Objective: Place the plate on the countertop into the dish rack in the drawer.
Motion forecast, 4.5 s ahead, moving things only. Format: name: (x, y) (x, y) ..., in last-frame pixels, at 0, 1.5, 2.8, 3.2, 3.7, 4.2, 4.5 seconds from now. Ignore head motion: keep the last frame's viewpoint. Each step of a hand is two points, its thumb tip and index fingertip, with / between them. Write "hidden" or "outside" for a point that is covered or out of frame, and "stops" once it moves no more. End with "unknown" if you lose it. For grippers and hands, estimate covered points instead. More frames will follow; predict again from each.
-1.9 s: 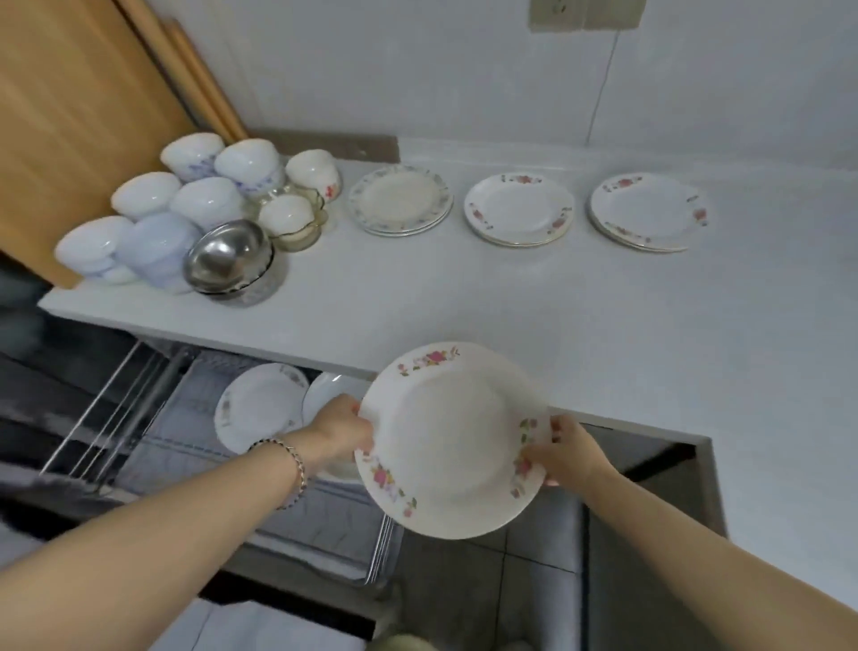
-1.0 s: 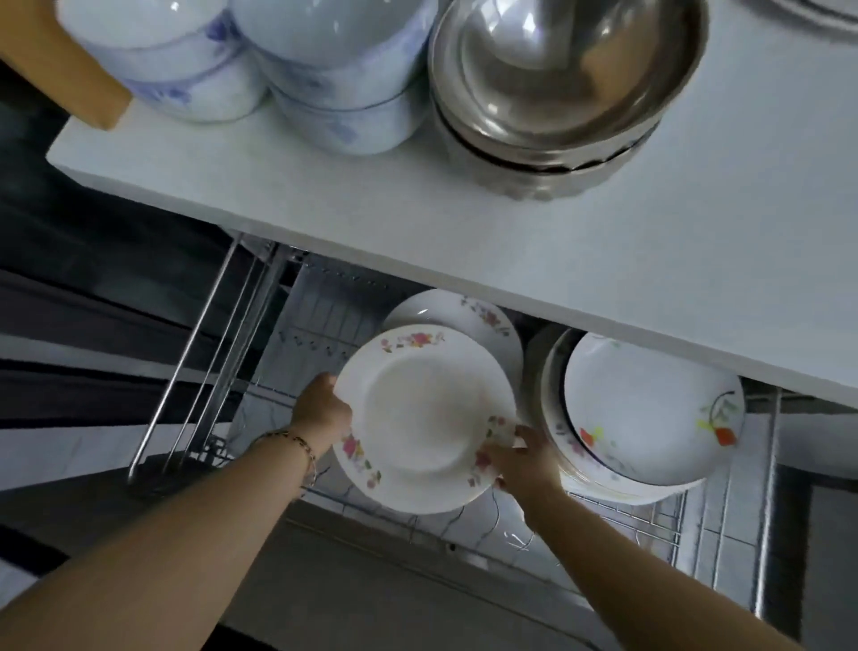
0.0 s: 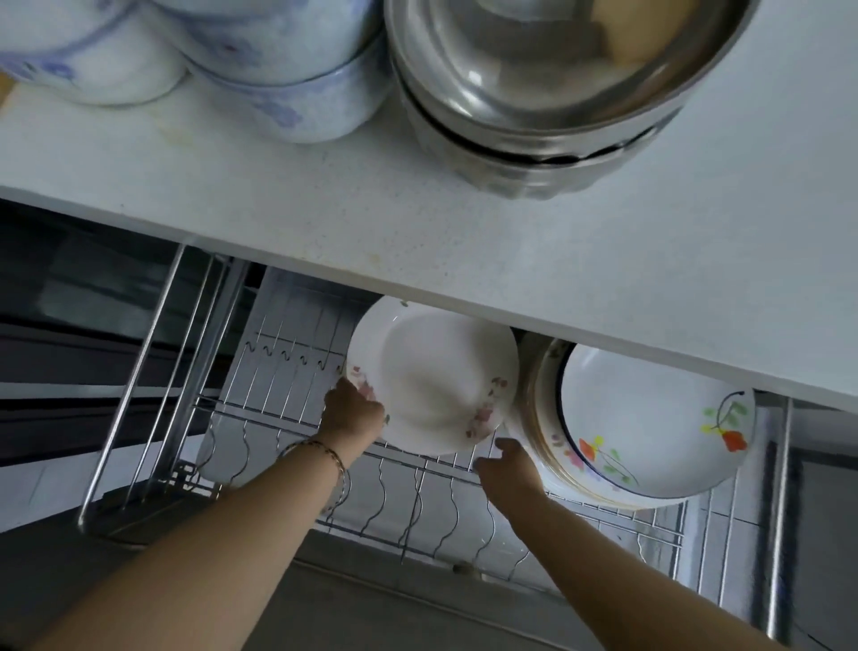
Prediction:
white plates with pink flowers: outside outside hidden outside (559, 619) (426, 400) (436, 371)
left hand: (367, 400)/(359, 386) outside unknown
right hand: (479, 464)/(491, 435) outside unknown

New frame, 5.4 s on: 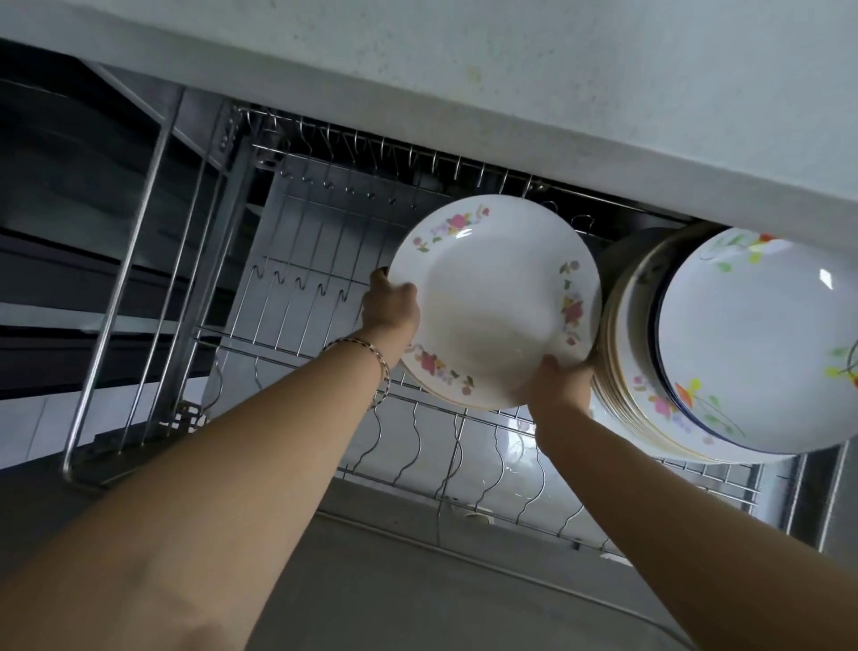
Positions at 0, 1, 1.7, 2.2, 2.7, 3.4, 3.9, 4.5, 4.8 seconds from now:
white plates with pink flowers: (493, 301) (482, 310) (479, 286) stops
left hand: (401, 285)/(390, 275) (391, 293)/(385, 287) outside unknown
right hand: (553, 359)/(567, 358) (533, 367)/(534, 369) outside unknown

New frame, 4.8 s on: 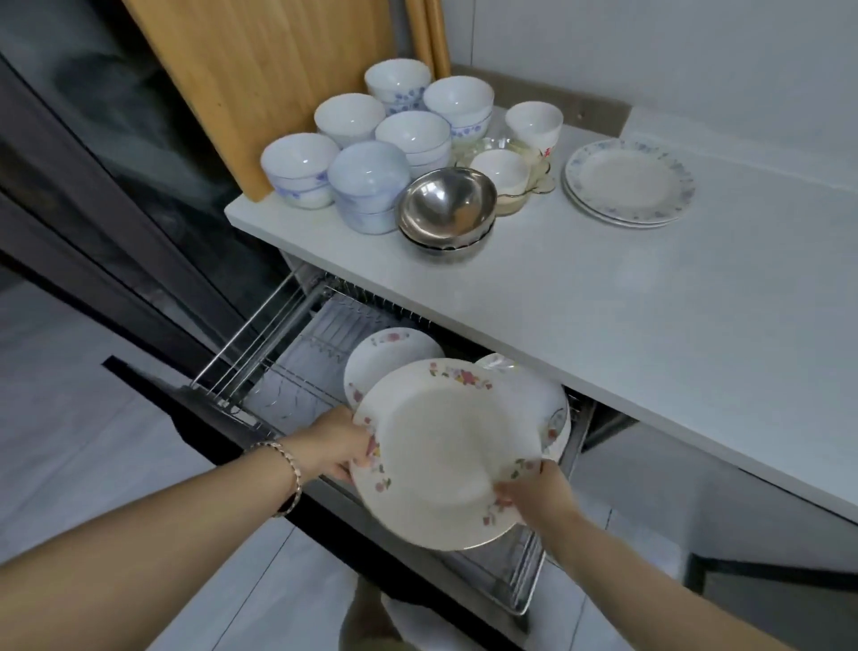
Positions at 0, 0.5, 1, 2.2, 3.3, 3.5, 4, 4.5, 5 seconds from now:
white plates with pink flowers: (446, 454) (371, 387) (395, 375) (389, 370) stops
plates with blue floral rim: (627, 183) (627, 183) (627, 183) (627, 183) (625, 188) (624, 191) (699, 238) (774, 404) (512, 477)
left hand: (365, 456)/(378, 444) (329, 373)/(325, 371) (352, 360)/(353, 355) (645, 380)/(667, 395) (589, 212)/(585, 201) (587, 213)/(584, 198) (662, 269)/(637, 257) (719, 455)/(718, 424) (442, 529)/(434, 478)
right hand: (494, 482)/(510, 468) (386, 428)/(406, 417) (419, 415)/(426, 410) (785, 441)/(760, 435) (682, 195)/(697, 210) (675, 198)/(677, 200) (771, 252)/(762, 246) outside/(850, 406) (588, 517)/(588, 497)

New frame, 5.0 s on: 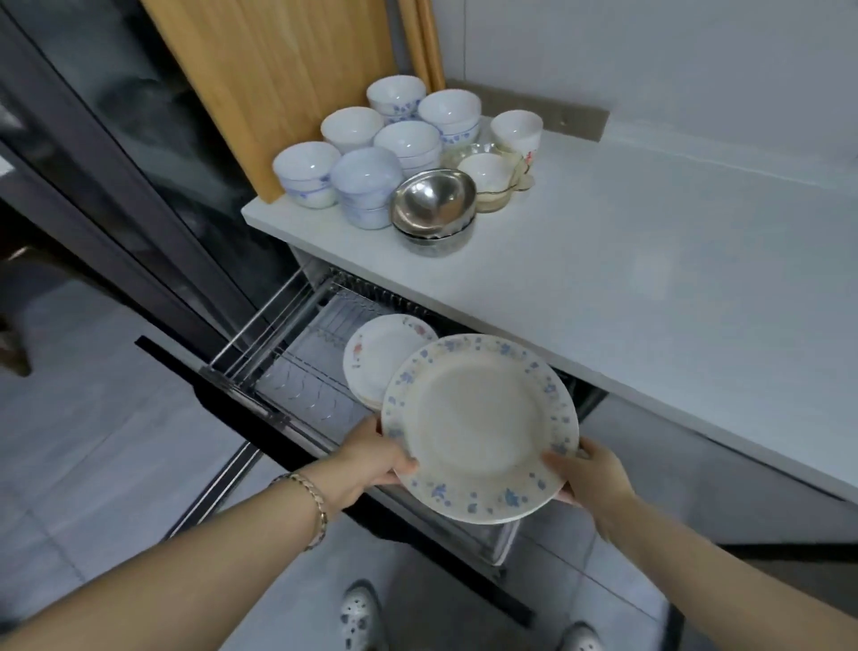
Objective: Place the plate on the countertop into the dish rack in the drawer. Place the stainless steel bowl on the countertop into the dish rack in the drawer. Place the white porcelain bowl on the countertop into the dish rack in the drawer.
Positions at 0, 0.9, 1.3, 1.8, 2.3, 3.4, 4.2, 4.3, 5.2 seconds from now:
plates with blue floral rim: (480, 427) (382, 353) (391, 354) (391, 354) (384, 348) stops
stainless steel bowls: (433, 207) (433, 207) (433, 207) (433, 207) (433, 207) (291, 299) (282, 322) (276, 313) (256, 272)
pale blue porcelain bowls: (366, 183) (366, 183) (366, 183) (366, 183) (366, 183) (366, 183) (366, 183) (366, 183) (364, 201)
left hand: (416, 465)/(412, 426) (343, 373)/(342, 362) (349, 361)/(352, 347) (366, 342)/(363, 339) (382, 230)/(387, 228) (259, 284)/(263, 295) (267, 315)/(269, 309) (264, 309)/(267, 296) (336, 212)/(345, 208)
right hand: (544, 459)/(546, 444) (407, 382)/(417, 380) (405, 388)/(418, 389) (406, 390)/(416, 386) (431, 239)/(433, 257) (311, 330)/(305, 316) (305, 350)/(316, 358) (301, 340)/(322, 350) (371, 231)/(384, 219)

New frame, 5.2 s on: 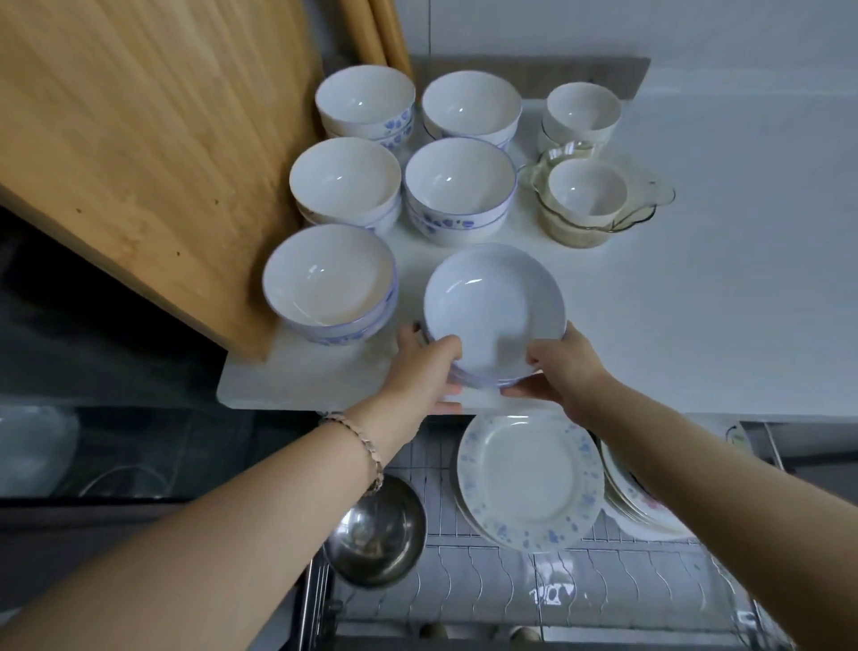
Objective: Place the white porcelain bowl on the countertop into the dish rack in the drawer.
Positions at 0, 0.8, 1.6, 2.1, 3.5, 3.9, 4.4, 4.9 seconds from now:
stainless steel bowls: (377, 530) (379, 530) (432, 571) (425, 563) (438, 591) stops
pale blue porcelain bowls: (493, 313) (480, 546) (488, 612) (468, 606) (468, 597) (468, 587) stops
white porcelain bowls with blue trim: (330, 282) (330, 282) (330, 282) (330, 282) (330, 282) (330, 282) (353, 294) (681, 547)
left hand: (456, 351)/(439, 328) (368, 508)/(383, 459) (431, 557)/(434, 532) (423, 547)/(439, 532) (439, 531)/(447, 535) (330, 405)/(312, 382) (313, 322)/(308, 305) (620, 559)/(637, 487)
right hand: (530, 357)/(518, 322) (510, 556)/(494, 514) (528, 588)/(498, 542) (508, 582)/(501, 551) (518, 588)/(512, 546) (458, 419)/(455, 415) (396, 322)/(393, 305) (748, 563)/(722, 540)

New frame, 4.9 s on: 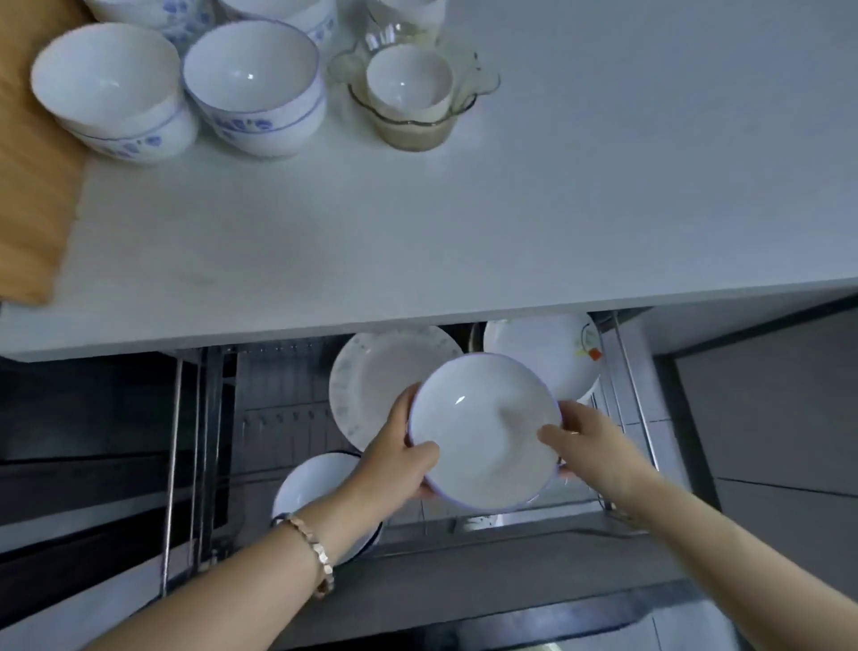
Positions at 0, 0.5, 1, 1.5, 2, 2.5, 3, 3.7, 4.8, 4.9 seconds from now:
white porcelain bowls with blue trim: (484, 431) (572, 480) (587, 479) (590, 448) stops
white porcelain bowls with blue trim: (255, 81) (255, 81) (255, 81) (255, 81) (255, 81) (273, 98) (479, 339) (656, 490) (618, 475) (618, 477)
left hand: (429, 451)/(443, 383) (540, 486)/(525, 463) (556, 487)/(547, 456) (524, 456)/(532, 469) (224, 239)/(247, 234) (173, 266)/(188, 255) (417, 375)/(418, 307) (569, 468)/(544, 457) (559, 438)/(566, 452) (584, 457)/(570, 454)
right hand: (543, 436)/(523, 420) (613, 459)/(595, 443) (612, 486)/(596, 450) (597, 418)/(575, 409) (335, 200)/(352, 209) (296, 137)/(312, 136) (537, 367)/(520, 336) (673, 453)/(644, 431) (625, 436)/(589, 418) (622, 433)/(588, 422)

